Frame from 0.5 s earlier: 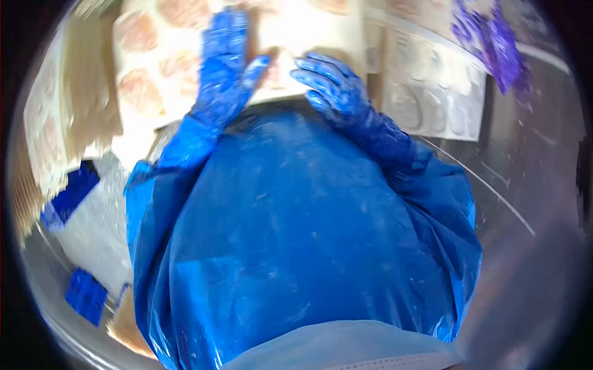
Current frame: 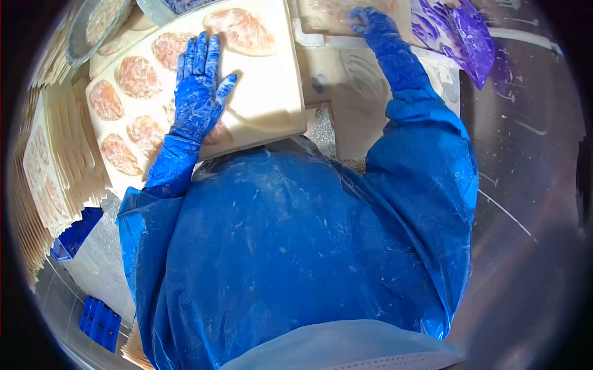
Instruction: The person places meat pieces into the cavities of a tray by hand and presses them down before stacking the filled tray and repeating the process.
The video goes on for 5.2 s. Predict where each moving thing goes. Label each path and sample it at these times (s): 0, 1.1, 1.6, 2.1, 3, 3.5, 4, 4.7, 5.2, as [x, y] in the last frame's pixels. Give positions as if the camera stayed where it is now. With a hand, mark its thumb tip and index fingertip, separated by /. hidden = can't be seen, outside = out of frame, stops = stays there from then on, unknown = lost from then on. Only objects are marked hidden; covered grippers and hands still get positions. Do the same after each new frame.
large pink raw meat piece: [352, 17] [237, 107] [256, 112] [242, 119] [239, 118] [238, 118] [245, 106] [246, 100] hidden
left hand: [237, 73]/[217, 36] [215, 125]/[217, 106] [239, 126]/[246, 107] [239, 135]/[239, 113] [193, 148]/[178, 123] [226, 131]/[202, 94] [218, 113]/[227, 92] [218, 118]/[230, 94] [263, 123]/[256, 80]
right hand: [352, 26]/[352, 15] [278, 112]/[254, 107] [259, 88]/[247, 84] [285, 52]/[274, 36] [217, 145]/[194, 134] [271, 112]/[260, 101] [281, 123]/[267, 113] [271, 105]/[263, 91] [304, 72]/[294, 57]

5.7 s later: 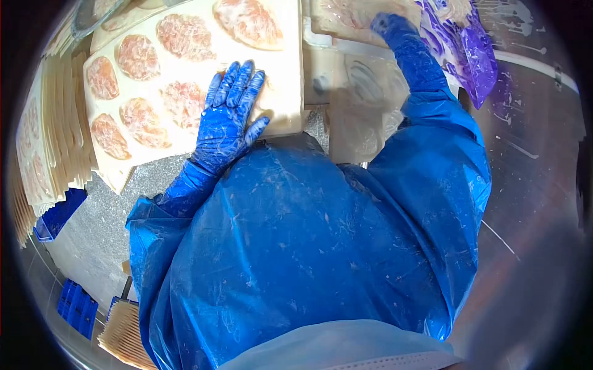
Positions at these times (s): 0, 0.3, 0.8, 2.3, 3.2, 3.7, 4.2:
small pink raw meat piece: hidden hidden [403, 15] [264, 114] stops
right hand: [375, 22]/[378, 15] [349, 27]/[356, 19] [396, 8]/[404, 4] [274, 120]/[274, 105] [374, 66]/[391, 49] [219, 109]/[200, 72] [271, 45]/[259, 11]

